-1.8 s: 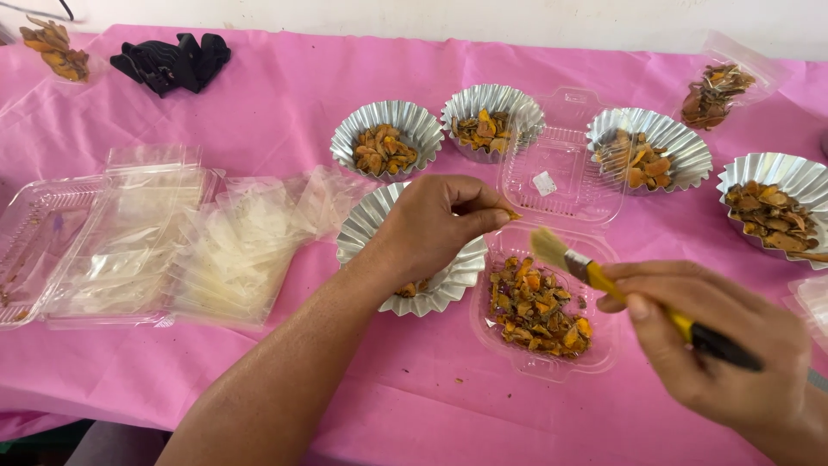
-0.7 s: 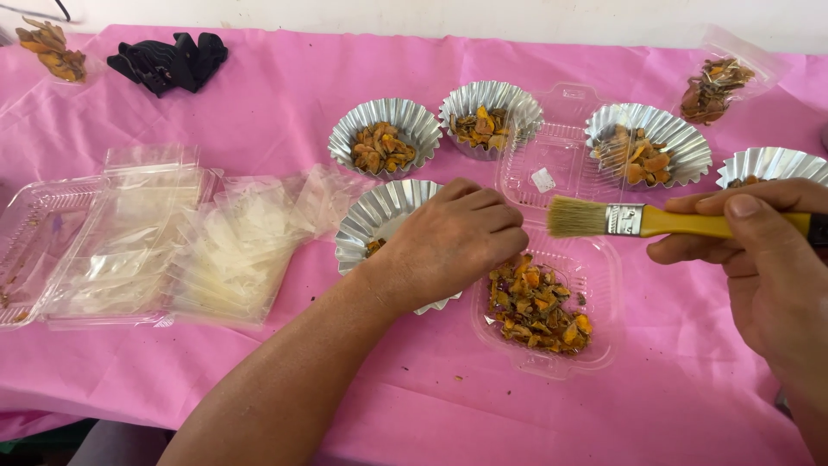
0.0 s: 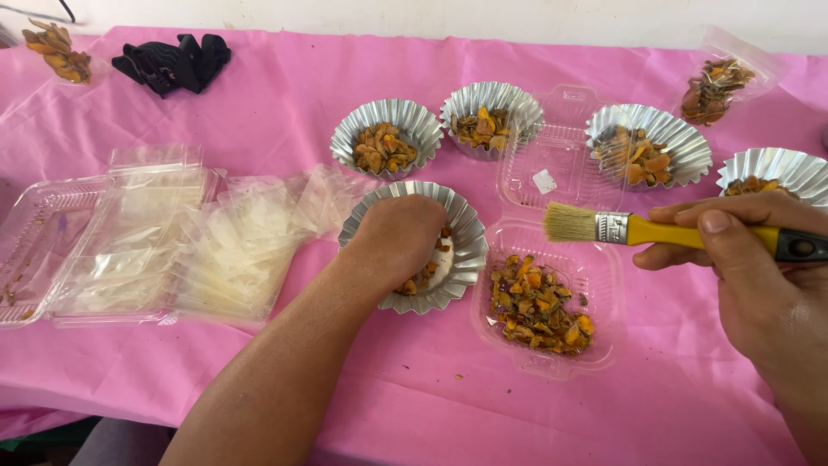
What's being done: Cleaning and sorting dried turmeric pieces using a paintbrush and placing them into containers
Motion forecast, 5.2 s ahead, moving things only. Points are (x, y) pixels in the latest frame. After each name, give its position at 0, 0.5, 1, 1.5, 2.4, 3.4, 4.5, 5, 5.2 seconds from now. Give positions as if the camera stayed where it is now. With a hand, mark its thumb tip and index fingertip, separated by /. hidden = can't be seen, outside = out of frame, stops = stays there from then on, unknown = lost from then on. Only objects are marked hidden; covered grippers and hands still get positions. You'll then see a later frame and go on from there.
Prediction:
yellow-handled paintbrush: (675, 236) (674, 239) (632, 257) (624, 278) (688, 233) (685, 239) (683, 240) (704, 233) (694, 236)
dried turmeric piece: hidden hidden (499, 219) (510, 213) (529, 221) hidden hidden hidden hidden
left hand: (408, 229)/(417, 247) (417, 239)/(423, 247) (495, 216)/(500, 222) (509, 211)/(513, 232) (524, 216)/(529, 219) (406, 245)/(422, 250) (515, 212)/(525, 208) (513, 212)/(517, 213) (516, 215)/(518, 212)
right hand: (709, 209)/(675, 217) (706, 213)/(674, 222) (640, 280)/(636, 254) (624, 302)/(619, 265) (754, 257)/(721, 223) (717, 244)/(700, 229) (736, 279)/(719, 235) (767, 260)/(746, 233) (747, 253)/(725, 225)

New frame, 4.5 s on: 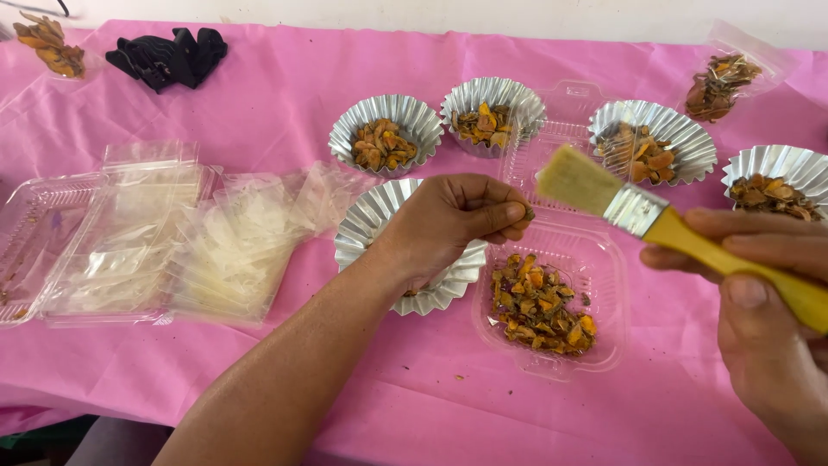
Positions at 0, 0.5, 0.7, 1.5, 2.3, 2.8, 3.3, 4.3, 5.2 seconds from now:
yellow-handled paintbrush: (692, 242) (712, 235) (703, 238) (676, 259) (682, 234) (674, 236) (669, 246) (658, 277) (693, 230)
dried turmeric piece: hidden hidden hidden hidden hidden hidden (418, 244) (513, 211) hidden
left hand: (519, 212)/(529, 208) (516, 212)/(521, 213) (520, 215)/(522, 213) (515, 219)/(532, 176) (429, 238)/(396, 237) (384, 241)/(396, 246) (385, 241)/(399, 244) (508, 210)/(518, 208) (490, 251)/(487, 251)
right hand: (747, 283)/(729, 237) (777, 263)/(755, 235) (758, 256)/(734, 226) (700, 279)/(693, 253) (692, 248)/(692, 229) (683, 253)/(687, 233) (670, 261)/(670, 244) (667, 294)/(650, 266) (724, 224)/(710, 209)

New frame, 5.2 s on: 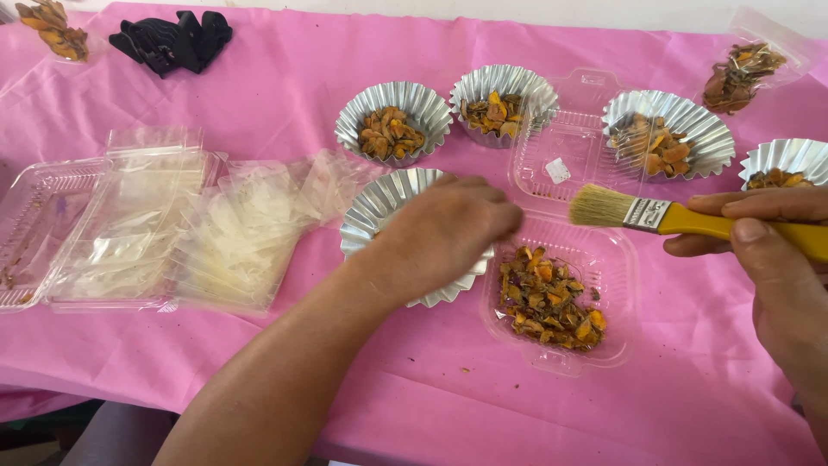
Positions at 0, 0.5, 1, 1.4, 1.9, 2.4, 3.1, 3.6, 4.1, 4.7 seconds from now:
yellow-handled paintbrush: (712, 227) (698, 232) (695, 238) (668, 253) (641, 266) (652, 254) (646, 273) (710, 238) (717, 227) (706, 232)
dried turmeric piece: hidden hidden hidden (485, 196) (507, 210) (520, 205) (529, 204) (538, 200) hidden hidden
left hand: (499, 244)/(495, 245) (388, 232)/(408, 246) (414, 218)/(432, 229) (481, 200)/(487, 196) (510, 216)/(521, 205) (517, 205)/(522, 200) (524, 203)/(526, 155) (513, 196)/(541, 133) (539, 247)/(527, 248) (370, 225)/(385, 234)
right hand: (745, 220)/(730, 205) (722, 220)/(713, 220) (718, 230)/(705, 225) (686, 273)/(678, 254) (644, 283)/(628, 259) (649, 269)/(648, 244) (639, 285)/(629, 264) (772, 266)/(744, 228) (753, 227)/(742, 218) (730, 236)/(722, 219)

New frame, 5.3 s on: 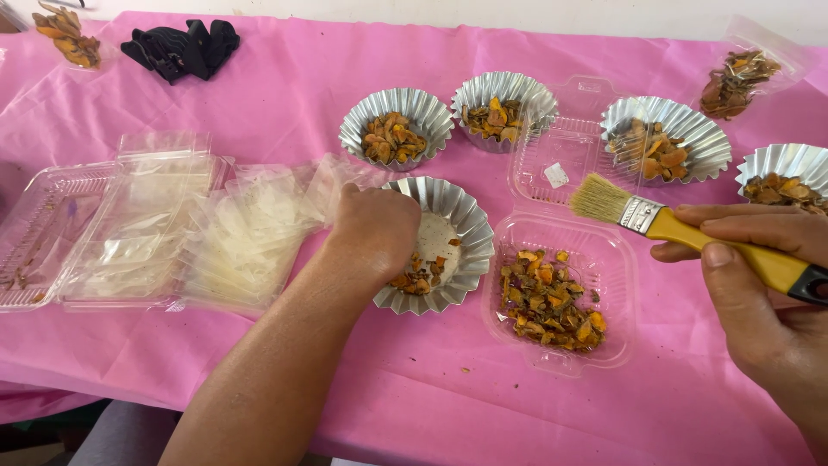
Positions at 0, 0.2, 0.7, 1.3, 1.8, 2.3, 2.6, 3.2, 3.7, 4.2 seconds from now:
yellow-handled paintbrush: (699, 239) (696, 239) (650, 274) (659, 245) (703, 225) (696, 234) (707, 263) (706, 257) (696, 256) (690, 260)
dried turmeric piece: hidden hidden (471, 209) (518, 212) (526, 212) (530, 204) (534, 210) hidden hidden hidden
left hand: (383, 247)/(396, 244) (376, 219)/(392, 230) (466, 209)/(476, 186) (512, 210)/(513, 171) (525, 210)/(520, 160) (520, 203)/(520, 159) (531, 211)/(529, 162) (374, 247)/(406, 246) (405, 270)/(420, 281) (391, 243)/(397, 252)
right hand: (716, 246)/(705, 229) (716, 248)/(704, 230) (657, 293)/(634, 272) (672, 277)/(676, 251) (728, 258)/(737, 222) (747, 275)/(727, 235) (787, 281)/(743, 262) (769, 277)/(738, 253) (753, 272)/(729, 250) (740, 274)/(717, 250)

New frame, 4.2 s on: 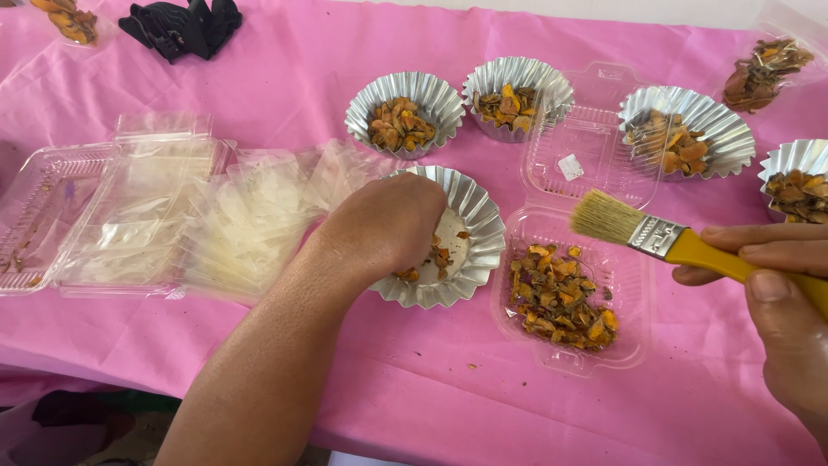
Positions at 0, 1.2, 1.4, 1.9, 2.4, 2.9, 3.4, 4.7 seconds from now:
yellow-handled paintbrush: (715, 260) (708, 259) (766, 202) (749, 217) (729, 229) (718, 236) (714, 243) (695, 269)
left hand: (398, 234)/(404, 244) (532, 195)/(551, 202) (539, 191)/(551, 199) (548, 231)/(550, 236) (372, 230)/(389, 246) (381, 228)/(397, 236) (382, 229)/(397, 232) (528, 195)/(524, 201)
right hand: (771, 277)/(745, 251) (764, 257)/(733, 232) outside/(823, 199) (811, 217)/(787, 199) (780, 228)/(759, 215) (763, 234)/(746, 223) (747, 233)/(731, 225) (710, 268)/(679, 264)

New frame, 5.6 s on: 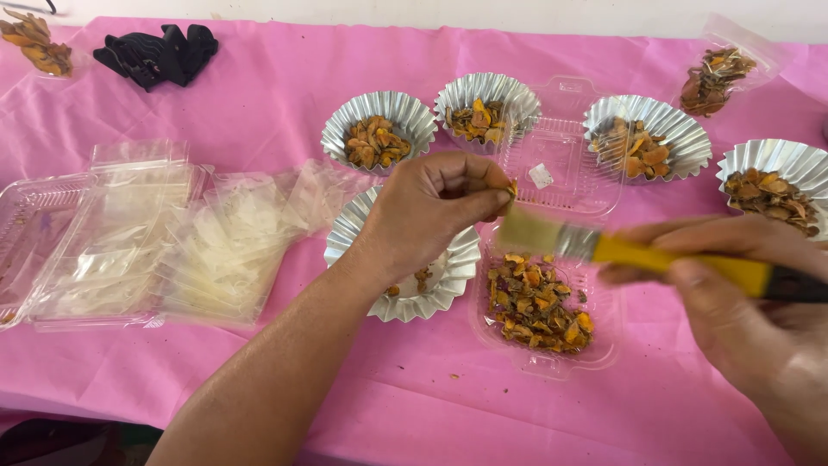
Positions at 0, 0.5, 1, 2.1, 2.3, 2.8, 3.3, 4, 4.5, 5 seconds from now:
yellow-handled paintbrush: (647, 258) (653, 268) (674, 251) (693, 232) (684, 235) (678, 239) (674, 242) (669, 244) stops
dried turmeric piece: (511, 190) (516, 196) (514, 218) hidden hidden hidden hidden hidden hidden hidden
left hand: (506, 198)/(510, 192) (509, 202)/(514, 195) (513, 220)/(520, 205) (394, 281)/(409, 289) (404, 269)/(415, 273) (409, 258)/(423, 259) (420, 260)/(421, 267) (421, 274)/(421, 270) (404, 258)/(414, 267) (401, 242)/(414, 245)
right hand: (684, 270)/(653, 250) (693, 276)/(665, 258) (734, 264)/(710, 238) (735, 240)/(720, 221) (725, 238)/(715, 228) (716, 245)/(705, 229) (706, 243)/(696, 235) (697, 247)/(693, 238) (700, 250)/(692, 238) (694, 251)/(681, 241)

